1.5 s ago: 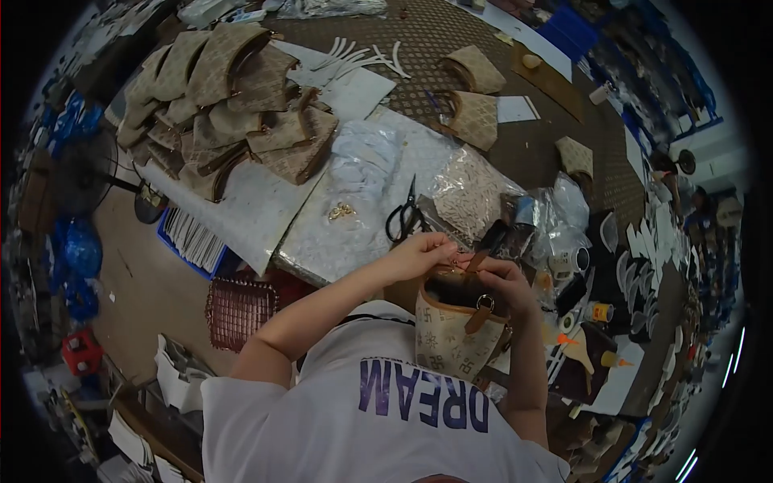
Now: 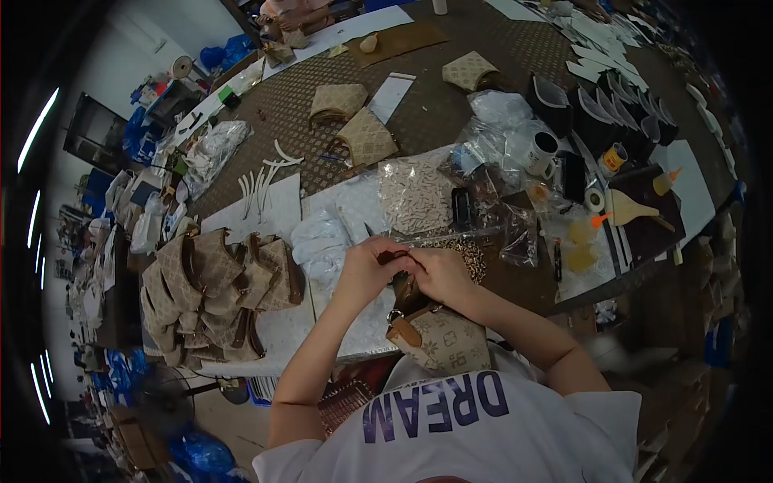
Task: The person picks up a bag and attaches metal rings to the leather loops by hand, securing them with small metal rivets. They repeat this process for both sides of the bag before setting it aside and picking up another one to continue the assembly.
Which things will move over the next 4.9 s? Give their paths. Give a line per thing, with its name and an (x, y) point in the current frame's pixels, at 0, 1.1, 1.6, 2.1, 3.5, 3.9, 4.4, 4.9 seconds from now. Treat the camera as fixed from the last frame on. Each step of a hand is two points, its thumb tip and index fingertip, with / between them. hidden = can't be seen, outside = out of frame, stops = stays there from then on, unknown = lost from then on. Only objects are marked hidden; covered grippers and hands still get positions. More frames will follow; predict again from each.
left hand: (407, 261)/(402, 250) (396, 272)/(407, 267) (402, 266)/(412, 264) (399, 273)/(411, 266) (410, 272)/(411, 266) (414, 281)/(411, 264) (422, 288)/(416, 276) (417, 274)/(414, 269)
right hand: (409, 265)/(411, 261) (417, 270)/(412, 265) (426, 264)/(421, 262) (422, 266)/(419, 266) (425, 274)/(424, 274) (425, 271)/(425, 265) stops

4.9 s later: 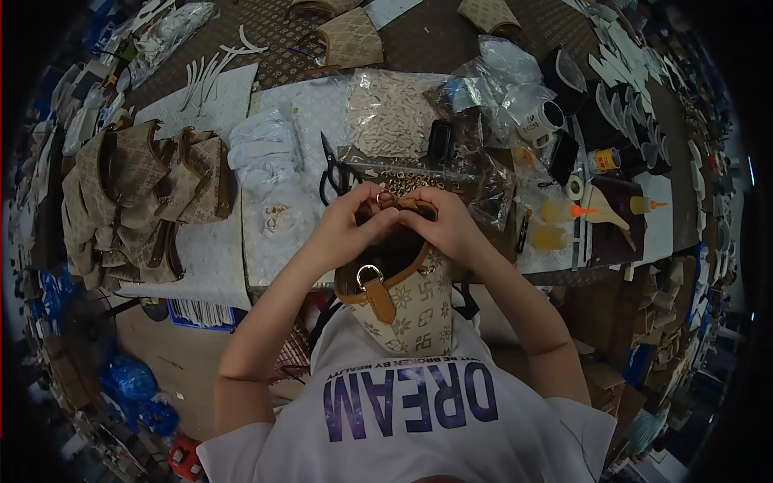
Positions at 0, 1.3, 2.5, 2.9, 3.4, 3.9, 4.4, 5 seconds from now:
cream floral-pattern bag with tan trim: (402, 290) (339, 233) (209, 141) stops
beige geometric-pattern bag with tan trim: (349, 40) (349, 40) (357, 36) (387, 143) (377, 262) (342, 278) (420, 270) (407, 289)
gold metal ring: (385, 199) (313, 143) hidden hidden hidden hidden hidden hidden
gold metal ring: hidden hidden hidden hidden hidden hidden (276, 219) (332, 174)
left hand: (393, 215)/(388, 207) (289, 210)/(300, 176) (354, 35)/(350, 37) (416, 145)/(427, 123) (265, 206)/(263, 202) (270, 221)/(267, 220) (274, 223)/(267, 223) (322, 192)/(327, 167)
right hand: (400, 218)/(401, 207) (368, 136)/(365, 118) (558, 40)/(534, 7) (401, 99)/(396, 77) (371, 181)/(363, 164) (321, 179)/(317, 167) (406, 154)/(390, 147) (357, 199)/(359, 188)

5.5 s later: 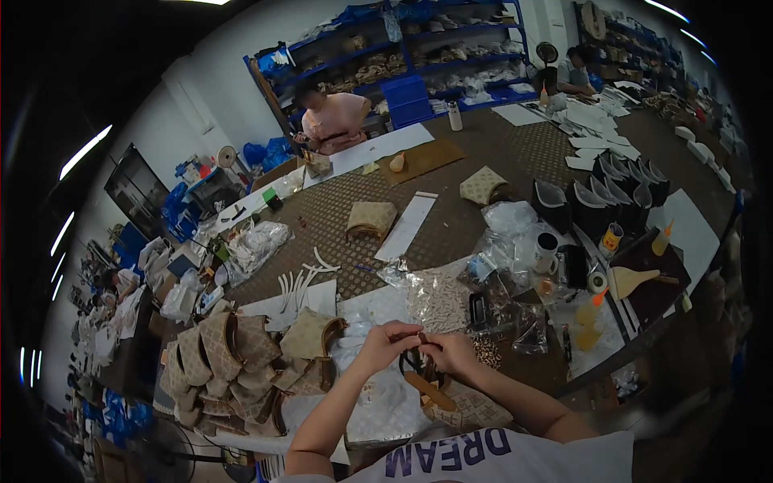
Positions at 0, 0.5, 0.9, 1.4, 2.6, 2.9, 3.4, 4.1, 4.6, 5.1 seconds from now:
beige geometric-pattern bag with tan trim: (454, 398) (467, 396) (479, 388) (444, 402) (439, 408) (438, 405) (443, 405) (444, 407) (443, 402) (451, 409)
gold metal ring: (420, 334) (421, 342) (421, 348) (422, 356) (424, 357) (422, 356) (424, 349) (422, 353) (416, 348) (428, 359)
left hand: (417, 340)/(419, 331) (429, 355)/(432, 331) (445, 364)/(446, 342) (407, 356)/(417, 353) (416, 364)/(418, 356) (417, 362)/(416, 352) (420, 357)/(418, 344) (428, 369)/(427, 371) (425, 352)/(422, 358) (429, 362)/(430, 351)
right hand: (423, 347)/(425, 342) (428, 354)/(431, 334) (476, 352)/(461, 342) (436, 354)/(433, 360) (433, 358)/(433, 369) (433, 359)/(430, 369) (431, 368)/(432, 365) (434, 363)/(435, 360) (428, 367)/(434, 359) (430, 376)/(430, 368)

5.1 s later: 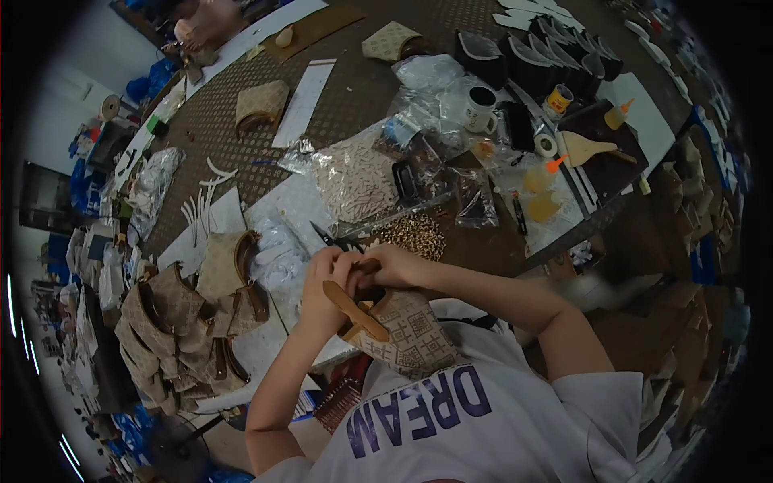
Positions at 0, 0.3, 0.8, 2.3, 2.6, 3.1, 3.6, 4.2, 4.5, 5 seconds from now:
beige geometric-pattern bag with tan trim: (401, 328) (380, 306) (401, 318) (367, 349) (377, 345) (377, 341) (392, 320) (386, 326) (388, 332) (389, 331)
gold metal ring: (353, 275) (365, 282) (385, 294) (330, 340) (326, 334) (321, 341) (343, 309) (365, 336) (348, 345) (350, 336)
gold metal ring: hidden hidden hidden hidden (299, 287) (329, 270) (340, 269) (352, 268) stops
left hand: (357, 274)/(354, 261) (355, 290)/(360, 261) (361, 292)/(369, 271) (307, 314)/(303, 312) (292, 288)/(294, 281) (332, 284)/(326, 267) (368, 283)/(353, 265) (333, 273)/(343, 268) (340, 267)/(348, 267) (334, 265)/(349, 255)
right hand: (364, 289)/(361, 276) (396, 193)/(380, 181) (403, 255)/(369, 247) (329, 308)/(317, 307) (322, 291)/(321, 282) (341, 284)/(338, 277) (369, 255)/(365, 237) (368, 261)/(363, 260) (361, 263)/(358, 261) (363, 258)/(364, 268)

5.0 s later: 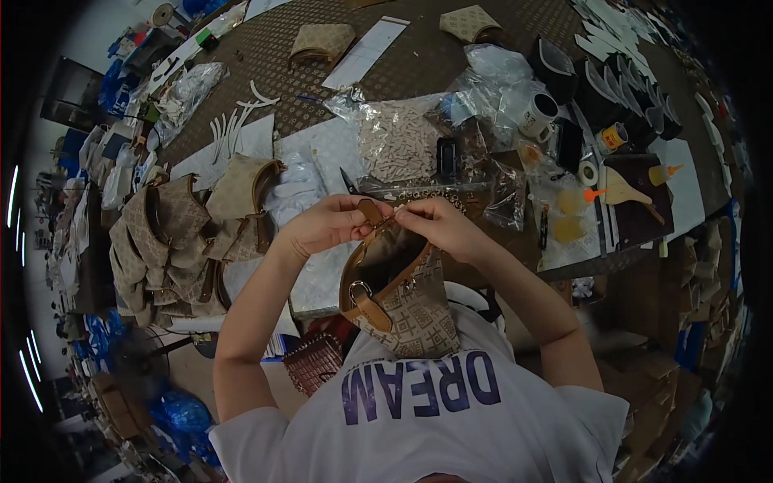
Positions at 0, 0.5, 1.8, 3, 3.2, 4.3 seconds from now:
beige geometric-pattern bag with tan trim: (401, 298) (402, 303) (413, 309) (420, 255) (379, 207) (299, 145)
gold metal ring: (360, 292) (359, 291) (366, 302) (373, 250) (336, 229) hidden
gold metal ring: (380, 225) (391, 223) (380, 221) (382, 186) hidden hidden
left hand: (368, 214)/(384, 210) (384, 231)/(387, 224) (389, 249)/(386, 245) (371, 238)/(369, 206) (329, 201)/(329, 176) (338, 46)/(338, 49)
right hand: (397, 217)/(393, 228) (402, 221)/(399, 235) (395, 232)/(395, 228) (380, 198)/(382, 193) (359, 159)/(360, 127) (460, 169)/(458, 167)

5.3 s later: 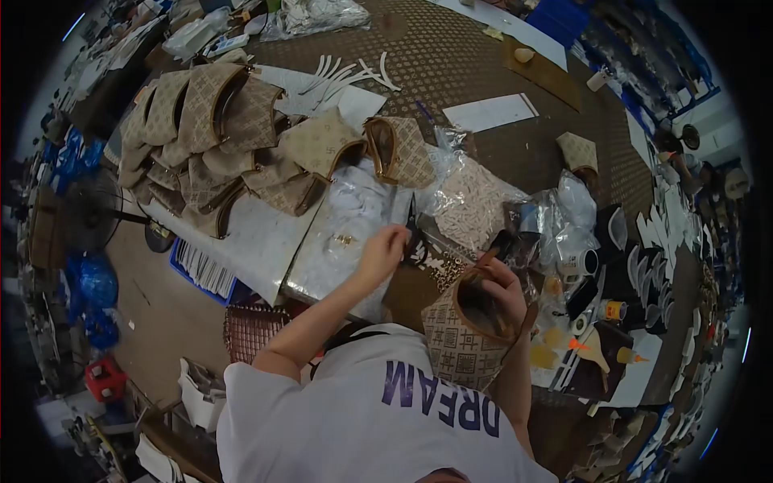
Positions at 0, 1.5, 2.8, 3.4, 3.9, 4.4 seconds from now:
beige geometric-pattern bag with tan trim: (469, 332) (455, 358) (442, 362) (443, 371) stops
gold metal ring: hidden (468, 268) (460, 291) (469, 298) (469, 296) (472, 290)
left hand: (401, 236)/(405, 233) (463, 275)/(469, 260) (462, 285)/(465, 285) (466, 304)/(471, 296) (459, 302)/(464, 295) (460, 296)/(471, 279)
right hand: (484, 283)/(479, 259) (460, 278)/(465, 276) (476, 297)/(461, 299) (472, 300)/(458, 301) (472, 298)/(457, 299) (463, 312)/(458, 305)

